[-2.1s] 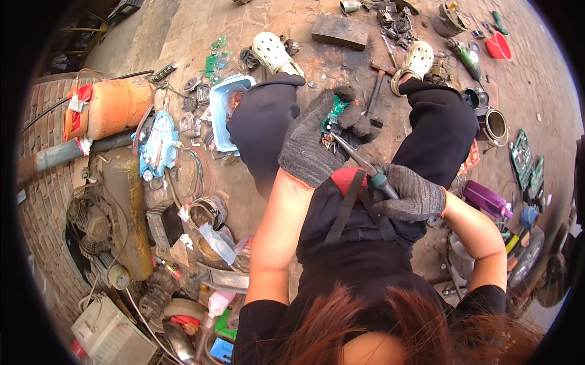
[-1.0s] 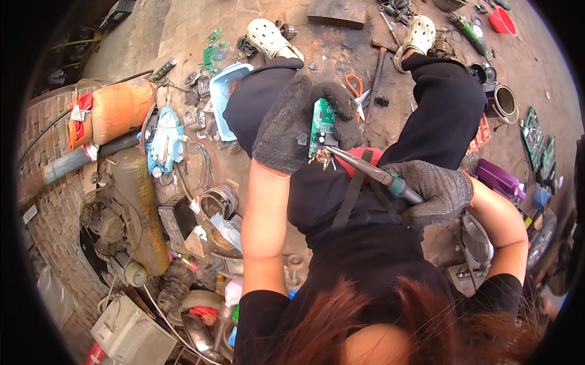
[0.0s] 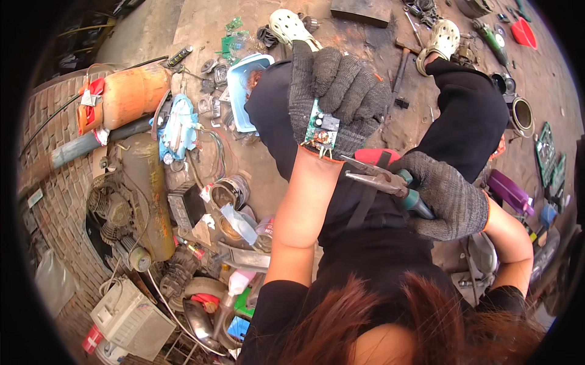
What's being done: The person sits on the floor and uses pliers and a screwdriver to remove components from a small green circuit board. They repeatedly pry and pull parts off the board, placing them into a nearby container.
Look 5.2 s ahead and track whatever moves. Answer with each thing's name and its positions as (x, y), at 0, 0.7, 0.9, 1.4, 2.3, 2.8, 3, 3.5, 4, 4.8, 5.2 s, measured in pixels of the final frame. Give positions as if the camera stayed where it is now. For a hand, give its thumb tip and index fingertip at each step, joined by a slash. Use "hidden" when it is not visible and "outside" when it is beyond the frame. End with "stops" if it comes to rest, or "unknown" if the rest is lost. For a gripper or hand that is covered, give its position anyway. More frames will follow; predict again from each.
small green circuit board: (321, 130) (335, 146) (339, 144) (344, 148) (330, 135) (341, 167) (348, 172) (329, 157) (331, 167) (335, 187) (304, 172)
long-nose pliers with teal handles: (399, 187) (396, 187) (395, 186) (397, 195) (401, 156) (409, 193) (407, 192) (395, 184) (385, 183) (378, 195) (374, 186)
left hand: (295, 43)/(313, 91) (321, 44)/(346, 117) (330, 45)/(355, 118) (321, 56)/(349, 120) (313, 75)/(331, 107) (315, 68)/(365, 119) (349, 72)/(375, 114) (264, 88)/(334, 123) (261, 112)/(327, 153) (260, 103)/(312, 167) (245, 84)/(290, 145)
right hand: (411, 222)/(400, 188) (412, 223)/(388, 178) (406, 224)/(384, 183) (397, 234)/(386, 205) (415, 190)/(417, 167) (419, 228)/(414, 208) (419, 229)/(415, 209) (416, 219)/(409, 196) (413, 205)/(412, 187) (403, 214)/(392, 192) (398, 209)/(394, 187)

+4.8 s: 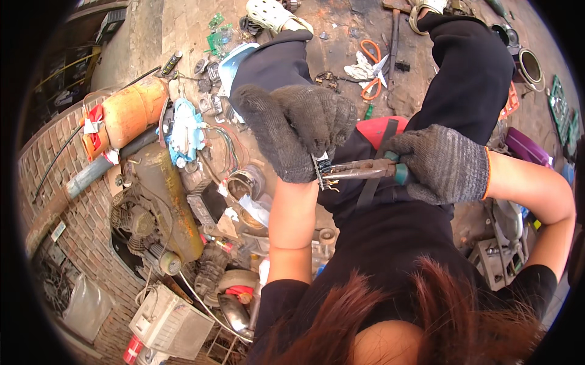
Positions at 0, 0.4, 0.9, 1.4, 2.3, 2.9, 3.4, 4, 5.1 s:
small green circuit board: (318, 170) (285, 159) (318, 114) (344, 124) (369, 102) (367, 103) (350, 85) (324, 84) (320, 82)
long-nose pliers with teal handles: (382, 169) (375, 160) (399, 64) (345, 80) (401, 27) (295, 126) (193, 251) (374, 11) (360, 11)
left hand: (219, 100)/(293, 152) (208, 84)/(265, 133) (307, 52)/(340, 53) (337, 64)/(363, 55) (390, 109)/(384, 83) (358, 85)/(368, 82) (352, 81)/(358, 73) (320, 79)/(327, 78) (345, 80)/(341, 72)
right hand: (412, 187)/(398, 163) (405, 182)/(398, 158) (389, 130)/(385, 94) (358, 121)/(353, 95) (380, 83)/(384, 81) (360, 144)/(346, 111) (313, 206)/(301, 168) (382, 34)/(394, 28) (373, 85)/(357, 63)

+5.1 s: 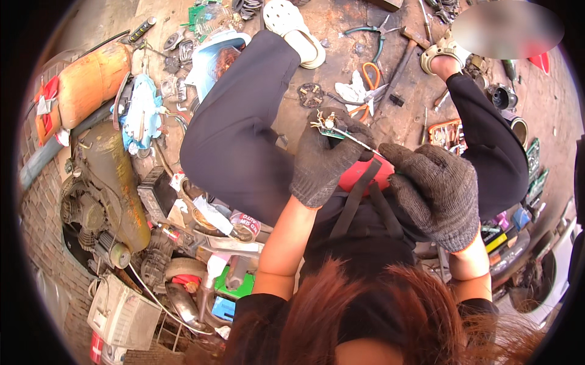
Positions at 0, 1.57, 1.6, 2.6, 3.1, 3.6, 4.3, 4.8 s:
small green circuit board: (329, 131) (309, 139) (308, 137) (360, 197) (351, 179) (333, 146) (329, 179) (373, 151)
green-handled screwdriver: (377, 153) (338, 150) (334, 146) (388, 177) (410, 182) (367, 177) (418, 185) (396, 139)
left hand: (359, 140)/(357, 127) (328, 142)/(328, 132) (327, 141)/(328, 131) (367, 220)/(379, 210) (363, 201)/(368, 192) (341, 158)/(344, 160) (346, 195)/(351, 200) (372, 168)/(369, 142)
right hand: (398, 179)/(392, 148) (353, 166)/(348, 147) (351, 167)/(344, 146) (373, 198)/(369, 189) (409, 197)/(402, 173) (384, 208)/(381, 179) (411, 198)/(406, 164) (372, 151)/(381, 141)

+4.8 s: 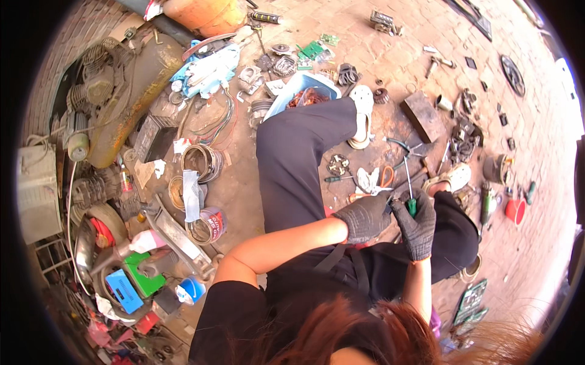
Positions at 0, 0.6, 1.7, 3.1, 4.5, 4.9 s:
small green circuit board: (388, 206) (397, 215) (401, 229) hidden (440, 96) (454, 133)
green-handled screwdriver: (411, 198) (418, 207) (430, 227) hidden (498, 143) (499, 156)
black circuit board with blue and purple connectors: hidden hidden hidden (316, 63) (464, 135) (483, 157)
left hand: (384, 215)/(386, 201) (396, 237)/(394, 240) (393, 245)/(403, 243) (315, 56)/(319, 57) (450, 117)/(436, 116) (466, 151)/(471, 134)
right hand: (395, 200)/(401, 197) (405, 217)/(407, 212) (409, 229)/(410, 217) (463, 180)/(460, 181) (487, 143)/(482, 127) (489, 157)/(486, 147)

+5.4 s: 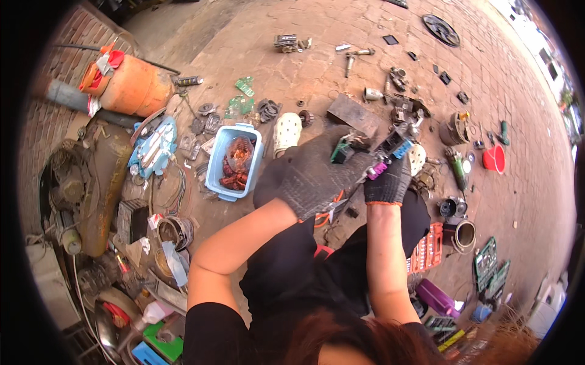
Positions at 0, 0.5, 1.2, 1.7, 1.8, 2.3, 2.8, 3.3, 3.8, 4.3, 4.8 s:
small green circuit board: (343, 151) (234, 91) hidden hidden hidden hidden (249, 95) (321, 151) (358, 224) (350, 228) (340, 240)
green-handled screwdriver: (418, 123) (447, 156) (442, 117) (455, 123) (448, 115) (456, 129) (412, 142) (392, 167) (417, 227) (425, 260) (422, 257)
black circuit board with blue and purple connectors: (388, 151) (254, 75) (229, 114) stops
small copper component: hidden hidden hidden hidden hidden hidden hidden (377, 164) (402, 221) (391, 245) (386, 252)
left hand: (367, 157)/(360, 142) (248, 83)/(247, 86) (222, 107)/(218, 107) (249, 115)/(247, 111) (246, 118)/(246, 113) (244, 108)/(242, 111) (262, 92)/(266, 89) (334, 168)/(350, 154) (384, 251)/(395, 219) (376, 252)/(382, 221) (374, 259)/(378, 230)
right hand: (403, 140)/(393, 131) (453, 148)/(445, 141) (433, 129)/(435, 125) (445, 132)/(447, 131) (436, 129)/(442, 126) (447, 147)/(452, 134) (399, 145)/(401, 142) (376, 165)/(362, 156) (401, 231)/(390, 212) (390, 262)/(412, 231) (394, 253)/(399, 246)

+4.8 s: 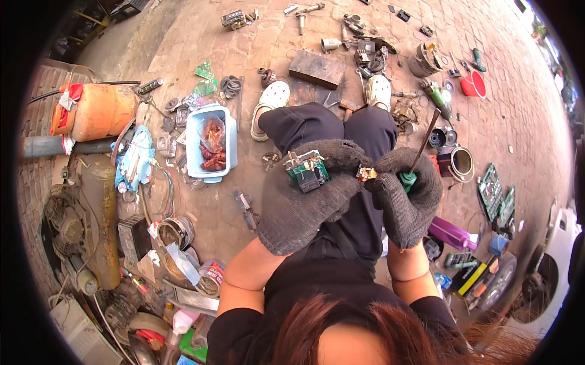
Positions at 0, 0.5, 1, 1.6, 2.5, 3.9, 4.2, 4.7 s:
small green circuit board: (308, 171) (313, 170) (318, 162) (312, 152) (330, 167) (346, 188) (332, 180) (345, 162)
green-handled screwdriver: (411, 172) (411, 166) (408, 162) (389, 157) (362, 143) (393, 209) (361, 156) (388, 139)
small copper component: (367, 173) (369, 174) (369, 170) (354, 159) hidden hidden hidden (344, 212)
left hand: (353, 182)/(348, 150) (356, 182)/(353, 151) (355, 175)/(356, 146) (337, 157)/(345, 143) (344, 179)/(344, 167) (342, 203)/(347, 170) (338, 190)/(342, 176) (342, 199)/(351, 198)
right hand: (376, 174)/(381, 165) (380, 171)/(384, 158) (382, 168)/(382, 158) (364, 164)/(367, 153) (344, 155)/(350, 152) (343, 204)/(353, 192) (341, 163)/(338, 160) (359, 145)/(363, 143)

